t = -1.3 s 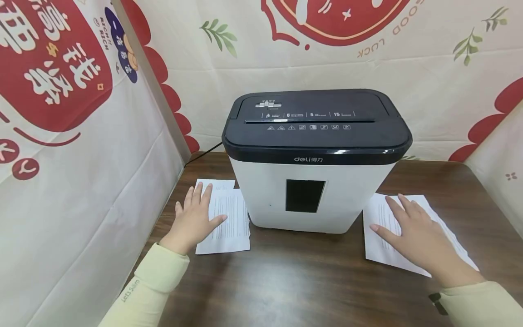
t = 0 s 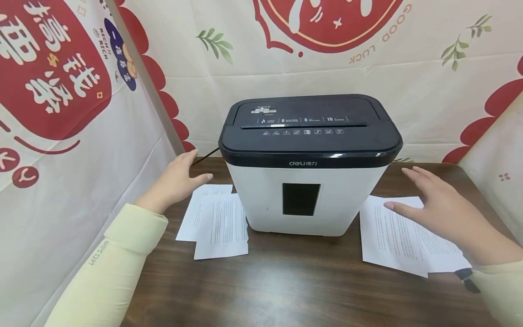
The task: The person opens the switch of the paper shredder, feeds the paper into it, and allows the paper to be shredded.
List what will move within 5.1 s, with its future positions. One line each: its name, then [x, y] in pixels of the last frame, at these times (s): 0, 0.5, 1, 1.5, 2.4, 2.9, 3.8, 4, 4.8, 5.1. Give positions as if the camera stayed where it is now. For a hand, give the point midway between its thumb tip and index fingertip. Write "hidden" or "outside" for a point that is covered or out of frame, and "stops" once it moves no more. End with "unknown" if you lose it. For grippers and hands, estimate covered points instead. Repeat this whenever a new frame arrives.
left hand: [211, 163] [208, 139] [218, 122] [235, 109] [256, 102] [263, 101] [266, 106] stops
right hand: [404, 186] [414, 168] [416, 157] [412, 155] [387, 155] stops

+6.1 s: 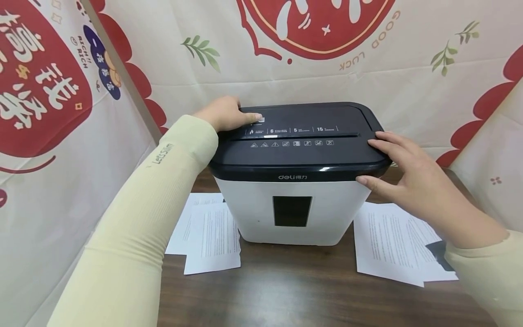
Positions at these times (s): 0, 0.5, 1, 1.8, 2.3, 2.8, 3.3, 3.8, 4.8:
left hand: [258, 116] [258, 114] [250, 103] [210, 113] [194, 133] [190, 154] [193, 169] [197, 188] [212, 219]
right hand: [374, 164] [374, 164] [378, 159] [392, 155] [396, 159] [399, 167] [403, 175] [406, 184] [413, 215]

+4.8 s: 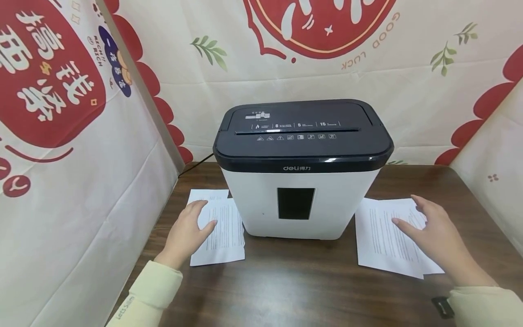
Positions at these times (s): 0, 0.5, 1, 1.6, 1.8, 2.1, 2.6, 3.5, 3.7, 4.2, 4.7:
printed half sheet of paper with a torn edge: [387, 236] [387, 236] [387, 236] [387, 236] [387, 236] [387, 236] [386, 236] [385, 234] [385, 232] [385, 229] [392, 220]
left hand: [219, 212] [226, 220] [230, 226] [235, 233] [238, 236] [243, 239] [252, 242] [255, 245] [256, 245] [259, 247] [260, 248]
right hand: [412, 208] [420, 222] [426, 240] [431, 258] [428, 266] [425, 272] [421, 272] [425, 270] unknown

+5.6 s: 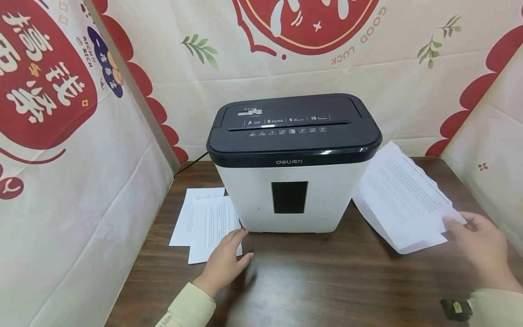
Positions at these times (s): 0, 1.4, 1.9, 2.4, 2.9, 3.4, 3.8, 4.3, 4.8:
printed half sheet of paper with a torn edge: [404, 195] hidden hidden [418, 239] [383, 232] [356, 230] [344, 232] [329, 229] [319, 224]
left hand: [258, 242] [273, 233] [285, 233] [290, 231] [290, 226] [289, 221] [290, 221] [287, 219] [276, 216]

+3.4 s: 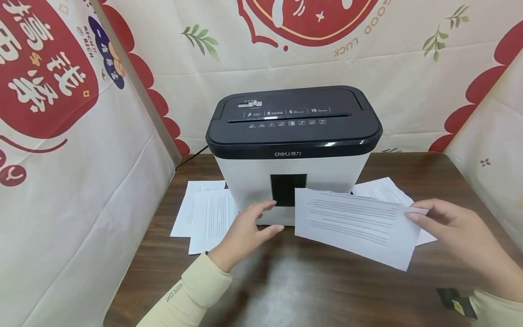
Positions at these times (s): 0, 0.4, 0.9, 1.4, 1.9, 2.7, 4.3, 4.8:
printed half sheet of paper with a torn edge: [355, 224] [343, 227] [328, 223] [317, 218] [313, 208] [300, 184] [303, 101] [298, 85]
left hand: [287, 214] [289, 214] [285, 212] [275, 209] [264, 205] [248, 179] [234, 98] [237, 87]
right hand: [418, 215] [404, 213] [390, 207] [378, 199] [374, 188] [367, 163] unknown

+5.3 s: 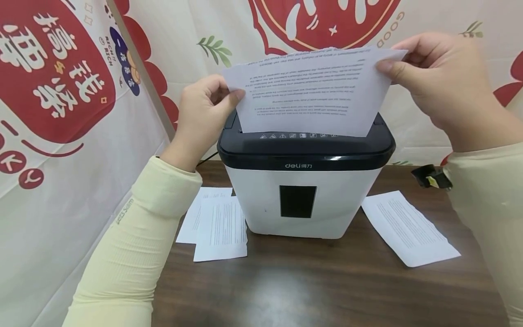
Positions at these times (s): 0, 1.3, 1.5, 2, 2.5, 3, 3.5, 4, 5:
printed half sheet of paper with a torn edge: [309, 94] [298, 96] [297, 97] [297, 104] [298, 108] [298, 111] [297, 114] [295, 121] hidden
left hand: [251, 95] [248, 99] [247, 100] [250, 106] [251, 110] [251, 115] [252, 120] [252, 124] [250, 121]
right hand: [388, 62] [367, 64] [364, 65] [362, 76] [360, 86] [357, 95] [354, 102] [351, 114] [350, 116]

